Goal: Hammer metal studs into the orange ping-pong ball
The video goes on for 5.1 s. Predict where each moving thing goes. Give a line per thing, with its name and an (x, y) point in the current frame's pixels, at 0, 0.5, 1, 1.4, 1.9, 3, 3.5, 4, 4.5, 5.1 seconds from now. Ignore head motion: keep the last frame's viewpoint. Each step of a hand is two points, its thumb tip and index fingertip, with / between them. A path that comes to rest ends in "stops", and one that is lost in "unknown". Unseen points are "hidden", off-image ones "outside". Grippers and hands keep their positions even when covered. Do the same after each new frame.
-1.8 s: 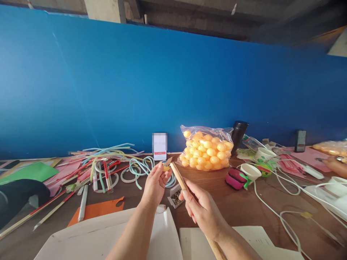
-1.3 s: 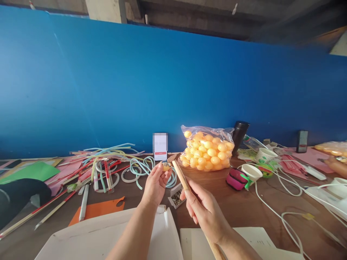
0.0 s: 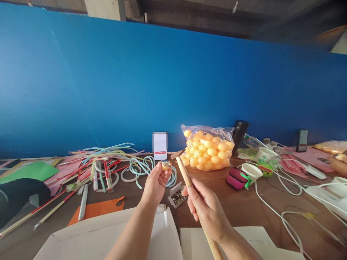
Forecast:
wooden-handled hammer: (188, 183) (184, 186) (186, 185) (183, 186) (181, 187) (182, 186) (182, 186) (182, 187) (185, 184) (182, 186)
right hand: (188, 185)/(184, 194) (184, 188)/(178, 186) (185, 186)/(179, 186) (183, 188)/(176, 185) (182, 189)/(175, 186) (183, 189)/(176, 183) (183, 189)/(176, 183) (182, 189)/(176, 184) (185, 188)/(179, 190) (183, 189)/(176, 184)

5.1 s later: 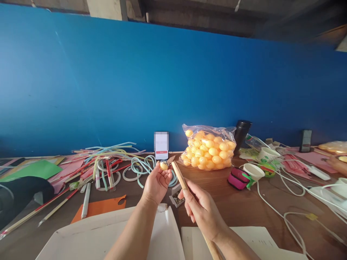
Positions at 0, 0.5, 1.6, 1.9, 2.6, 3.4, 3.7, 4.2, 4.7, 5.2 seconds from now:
wooden-handled hammer: (184, 186) (183, 185) (191, 179) stops
left hand: (160, 163)/(165, 164) (160, 164)/(164, 164) (159, 162)/(166, 162) (159, 162)/(166, 163) (161, 162)/(167, 163) (162, 163)/(167, 163) (161, 163)/(167, 163) (163, 163)/(169, 165) (163, 164)/(170, 165) (165, 164)/(173, 166)
right hand: (185, 188)/(178, 183) (183, 189)/(176, 184) (194, 190)/(191, 180) (186, 192)/(183, 193) (186, 190)/(184, 192) (182, 192)/(181, 194) (185, 187)/(184, 191) (186, 182)/(187, 186) (186, 186)/(184, 189) (179, 194)/(177, 196)

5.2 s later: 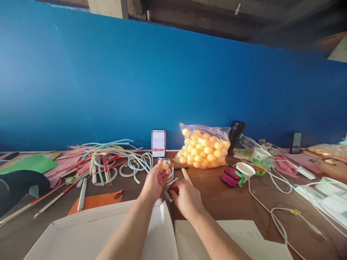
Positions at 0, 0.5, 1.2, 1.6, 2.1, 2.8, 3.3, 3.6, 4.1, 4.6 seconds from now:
small metal stud: hidden (176, 181) (178, 175) (175, 172) (177, 162) (179, 165) (177, 166) (179, 166) (179, 166) (175, 166)
right hand: (174, 190)/(172, 191) (176, 179)/(176, 184) (180, 175)/(180, 177) (176, 170)/(176, 173) (179, 160)/(178, 162) (182, 167)/(181, 164) (180, 167)/(180, 165) (181, 166)/(179, 168) (181, 167)/(181, 167) (180, 168)/(180, 166)

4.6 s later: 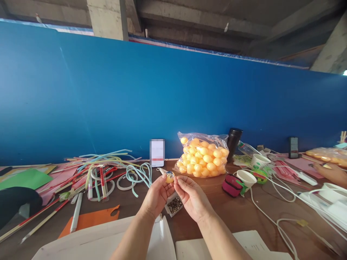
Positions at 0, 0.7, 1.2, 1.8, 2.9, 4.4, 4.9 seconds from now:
left hand: (166, 175)/(171, 175) (170, 177)/(172, 174) (171, 178)/(172, 174) stops

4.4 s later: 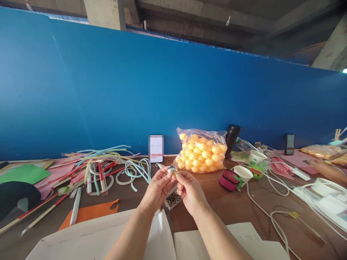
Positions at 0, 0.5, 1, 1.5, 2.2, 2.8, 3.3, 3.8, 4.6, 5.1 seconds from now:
left hand: (171, 173)/(171, 168) (171, 174)/(170, 164) (171, 174)/(171, 164) (172, 175)/(172, 165) (173, 176)/(173, 165) (173, 176)/(174, 166) (173, 176)/(174, 165) (173, 175)/(174, 165) (169, 173)/(171, 166) (164, 170)/(165, 165)
right hand: (177, 175)/(177, 175) (178, 174)/(177, 175) (178, 174)/(176, 176) (176, 174)/(177, 176) (176, 174)/(178, 177) (176, 174)/(178, 177) (177, 174)/(179, 177) (177, 174)/(179, 177) (181, 170)/(180, 172) (190, 195)/(192, 193)

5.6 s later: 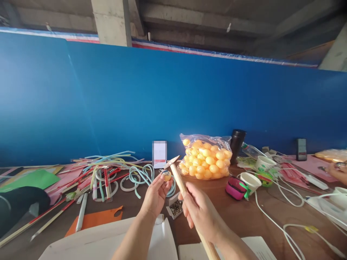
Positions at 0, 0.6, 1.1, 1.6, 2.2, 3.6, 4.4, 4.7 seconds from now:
right hand: (183, 189)/(181, 199) (182, 195)/(177, 195) (182, 196)/(176, 186) (182, 196)/(177, 191) (182, 196)/(178, 192) (181, 196)/(176, 190) stops

